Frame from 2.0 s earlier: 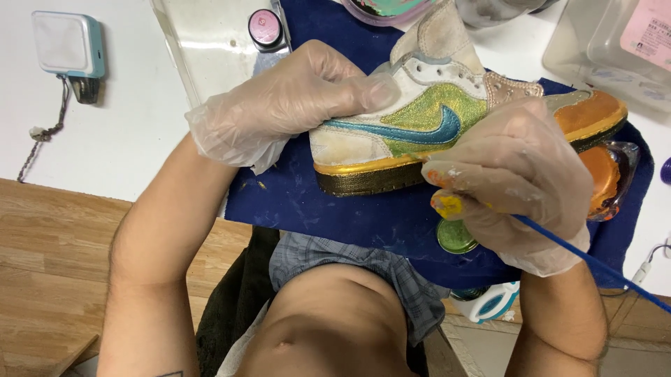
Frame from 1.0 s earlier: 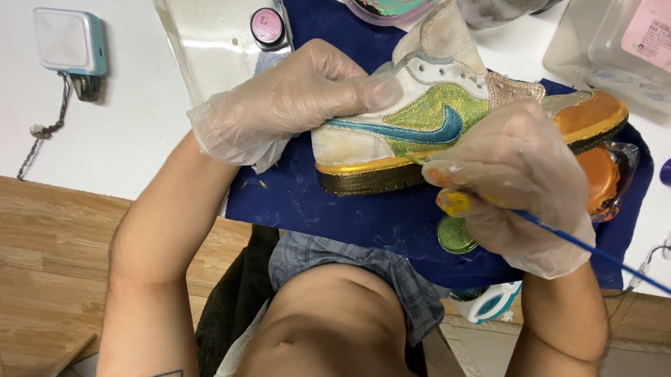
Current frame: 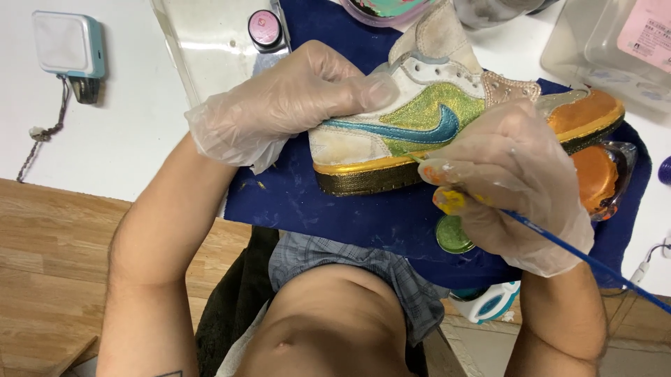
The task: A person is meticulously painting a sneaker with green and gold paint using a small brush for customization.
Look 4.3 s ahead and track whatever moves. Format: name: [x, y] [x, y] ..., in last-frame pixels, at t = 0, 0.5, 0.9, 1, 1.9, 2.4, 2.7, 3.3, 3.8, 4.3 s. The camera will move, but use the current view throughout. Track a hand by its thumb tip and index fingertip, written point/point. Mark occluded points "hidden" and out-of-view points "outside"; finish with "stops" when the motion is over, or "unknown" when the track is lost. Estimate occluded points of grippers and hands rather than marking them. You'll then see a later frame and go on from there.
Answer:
multicolored painted sneaker: [454, 120] [453, 121] [453, 121] [453, 122] [452, 122] [451, 122] [452, 122] [451, 123] [448, 122] [422, 128]
thin blue paintbrush: [543, 232] [547, 229] [547, 229] [549, 227] [550, 224] [548, 226] [550, 226] [545, 233] [543, 231] [529, 228]
left hand: [385, 96]/[349, 131] [384, 99]/[354, 129] [385, 96]/[349, 129] [384, 96]/[343, 131] [385, 97]/[349, 131] [383, 98]/[359, 128] [383, 98]/[349, 130] [383, 99]/[347, 131] [381, 99]/[350, 130] [358, 99]/[349, 119]
right hand: [432, 188]/[426, 180] [442, 191]/[430, 176] [443, 188]/[432, 179] [451, 187]/[432, 181] [448, 184]/[434, 181] [449, 182]/[432, 174] [447, 181]/[436, 175] [445, 186]/[429, 177] [441, 184]/[428, 177] [435, 188]/[447, 183]

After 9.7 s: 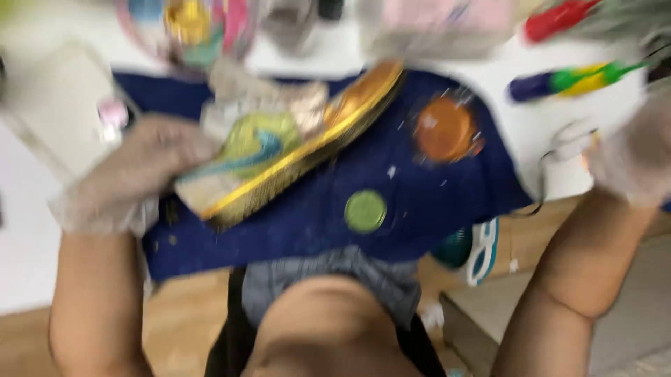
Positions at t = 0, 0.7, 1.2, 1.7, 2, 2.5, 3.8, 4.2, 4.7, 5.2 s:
thin blue paintbrush: hidden [423, 227] [425, 220] [442, 214] [458, 198] [397, 159] [370, 174] [367, 162] [362, 163] [369, 166]
left hand: [210, 150]/[224, 157] [208, 144]/[221, 147] [202, 142]/[213, 153] [214, 140]/[224, 155] [226, 142]/[242, 149] [236, 140]/[244, 168] [237, 137]/[236, 173] [237, 137]/[244, 169] [236, 137]/[247, 166] [237, 136]/[240, 171]
right hand: [665, 161]/[579, 140] [383, 212]/[387, 209] [388, 211]/[388, 208] [401, 218]/[398, 214] [422, 201]/[424, 200] [366, 156]/[374, 158] [300, 176]/[290, 170] [301, 164]/[293, 157] [292, 168]/[284, 162] [307, 164]/[290, 159]

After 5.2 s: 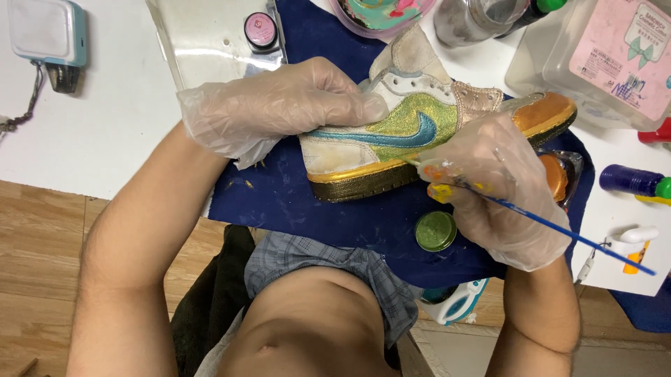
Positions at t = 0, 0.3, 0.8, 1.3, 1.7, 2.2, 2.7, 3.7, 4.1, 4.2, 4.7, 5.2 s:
multicolored painted sneaker: [432, 127] [431, 126] [431, 125] [430, 126] [430, 125] [429, 124] [429, 125] [413, 130] [428, 126] stops
thin blue paintbrush: [526, 215] [536, 214] [528, 216] [523, 218] [522, 213] [521, 211] [519, 210] [510, 207] [533, 210] [524, 214] [541, 209] [510, 213]
left hand: [376, 111]/[349, 145] [376, 111]/[349, 145] [376, 111]/[347, 144] [372, 112]/[351, 144] [371, 111]/[341, 144] [371, 110]/[343, 145] [371, 111]/[338, 144] [348, 109]/[341, 132] [369, 109]/[344, 144] [368, 109]/[339, 143] [366, 108]/[338, 143] [365, 109]/[345, 142]
right hand: [440, 177]/[432, 166] [443, 184]/[433, 170] [443, 180]/[428, 168] [435, 181]/[425, 169] [432, 177]/[426, 166] [424, 171]/[425, 160] [427, 174]/[429, 162] [438, 176]/[439, 167] [431, 170]/[433, 166] [425, 174]/[428, 167] [430, 169]/[434, 166] [416, 182]/[418, 171]

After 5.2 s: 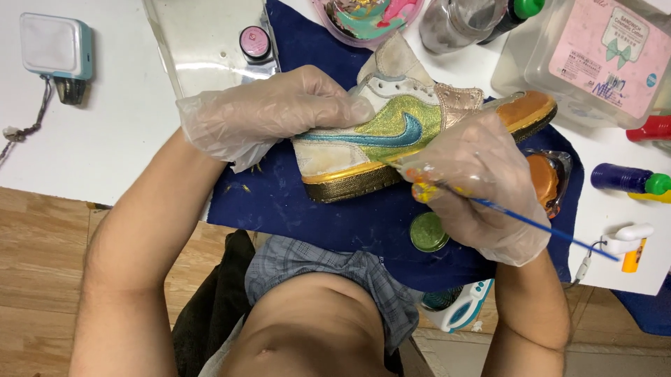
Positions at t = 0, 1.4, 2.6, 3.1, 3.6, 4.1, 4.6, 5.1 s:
multicolored painted sneaker: [419, 128] [418, 128] [423, 155] [428, 161] [426, 161] [421, 158] stops
thin blue paintbrush: [500, 209] [495, 202] [491, 290] [495, 292] [553, 271] [522, 203] [513, 191] [514, 201]
left hand: [361, 113]/[343, 146] [363, 116]/[347, 148] [362, 152]/[355, 155] [362, 164]/[352, 170] [363, 159]/[358, 165] [353, 164]/[372, 154] [349, 165]/[368, 152] [348, 163]/[366, 154]
right hand: [411, 182]/[412, 171] [408, 175]/[411, 168] [445, 256]/[449, 255] [447, 259]/[453, 264] [513, 266]/[513, 259] [456, 189]/[451, 178] [445, 171]/[437, 171] [431, 173]/[424, 169]

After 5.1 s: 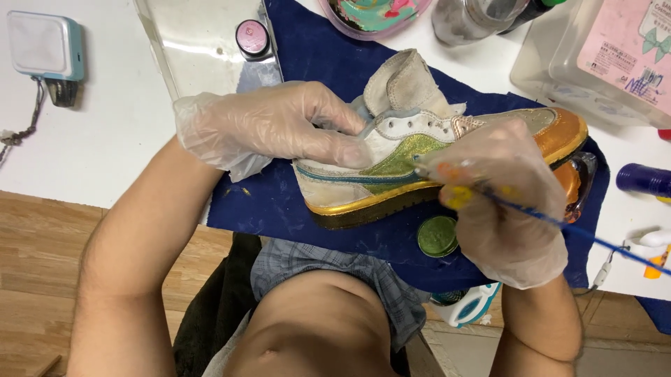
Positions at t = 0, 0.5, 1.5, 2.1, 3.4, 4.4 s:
thin blue paintbrush: [541, 216] [539, 227] [549, 214] [552, 220] [535, 235] [540, 228]
left hand: [354, 163]/[374, 151] [353, 162]/[373, 149] [353, 159]/[372, 148] [351, 156]/[370, 148] [353, 146]/[371, 143] [355, 147]/[371, 144]
right hand: [447, 179]/[439, 173] [448, 195]/[437, 184] [456, 162]/[450, 164] [447, 177]/[444, 179] [423, 185]/[427, 178] [422, 187]/[427, 184]

